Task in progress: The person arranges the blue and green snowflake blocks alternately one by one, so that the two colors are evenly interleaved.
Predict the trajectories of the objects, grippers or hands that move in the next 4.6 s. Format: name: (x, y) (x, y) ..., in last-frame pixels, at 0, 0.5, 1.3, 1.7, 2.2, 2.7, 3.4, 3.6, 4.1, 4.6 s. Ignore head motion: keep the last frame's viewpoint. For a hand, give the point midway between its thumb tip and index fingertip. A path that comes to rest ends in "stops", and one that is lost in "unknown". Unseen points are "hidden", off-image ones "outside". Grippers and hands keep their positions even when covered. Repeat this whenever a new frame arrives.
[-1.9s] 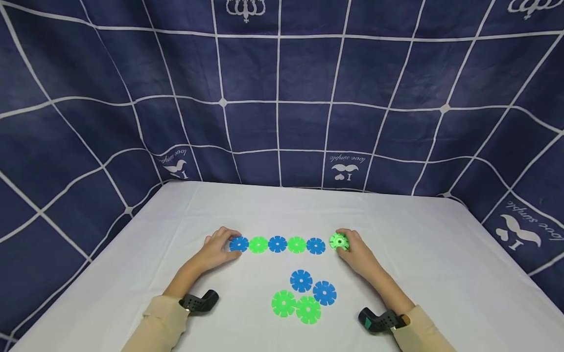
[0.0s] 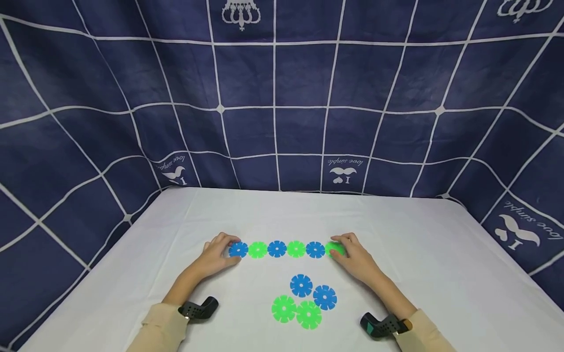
blue snowflake block: (301, 286) (301, 286) (301, 285) (301, 285) (305, 279) (324, 261) (354, 245) stops
right hand: (329, 248) (314, 263) (298, 288) (298, 286) (301, 278) (320, 256) (353, 243) (356, 245) (354, 248) (352, 250)

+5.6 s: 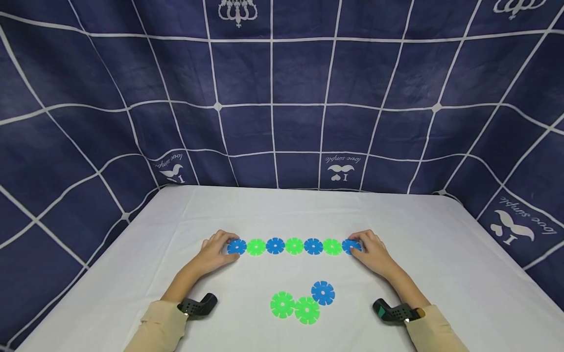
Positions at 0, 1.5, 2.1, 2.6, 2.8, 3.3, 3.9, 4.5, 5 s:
green snowflake block: (282, 304) (282, 305) (284, 302) (286, 301) (287, 298) (296, 287) (333, 250) (370, 235) (372, 243)
right hand: (350, 247) (278, 307) (279, 307) (284, 308) (284, 304) (290, 287) (329, 247) (367, 231) (372, 239)

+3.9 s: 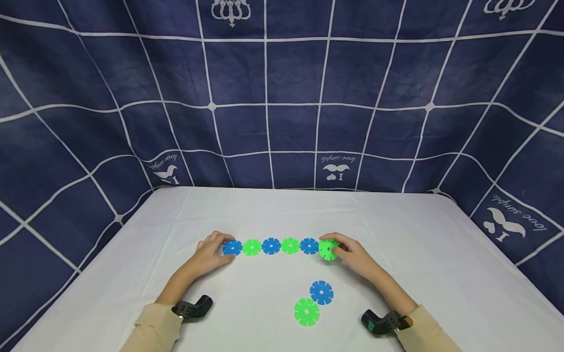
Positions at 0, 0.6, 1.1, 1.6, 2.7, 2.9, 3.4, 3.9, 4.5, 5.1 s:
green snowflake block: (329, 249) (365, 234) (368, 242) stops
right hand: (325, 246) (363, 230) (367, 238) (365, 241) (363, 235) (358, 231) (325, 260) (319, 291) (319, 294) (323, 285)

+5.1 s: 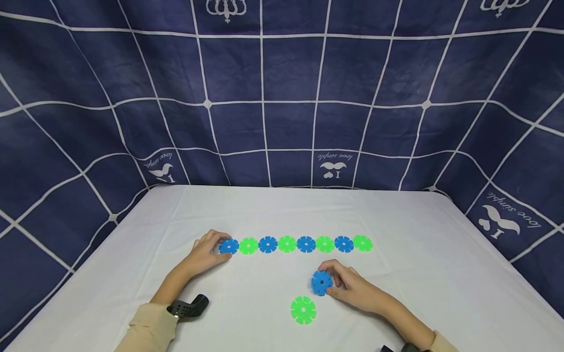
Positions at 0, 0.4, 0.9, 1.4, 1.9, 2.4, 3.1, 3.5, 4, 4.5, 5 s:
blue snowflake block: (322, 283) (329, 276) (349, 256) (376, 234) (385, 236) (385, 240) (382, 242) stops
right hand: (320, 284) (327, 276) (346, 254) (376, 236) (386, 238) (388, 242) (384, 245) (382, 245) (379, 242) (335, 259) (304, 298)

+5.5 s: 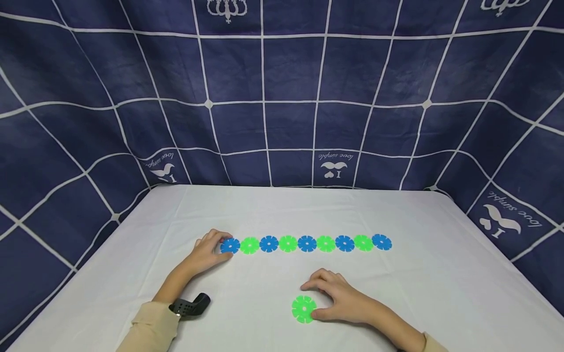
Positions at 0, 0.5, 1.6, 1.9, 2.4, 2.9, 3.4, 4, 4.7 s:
green snowflake block: (304, 309) (303, 308) (308, 304) (309, 303) (327, 284) (363, 250) (393, 236) (402, 238) (401, 240)
right hand: (303, 308) (303, 311) (308, 307) (310, 303) (325, 280) (365, 246) (401, 233) (414, 241) (403, 242)

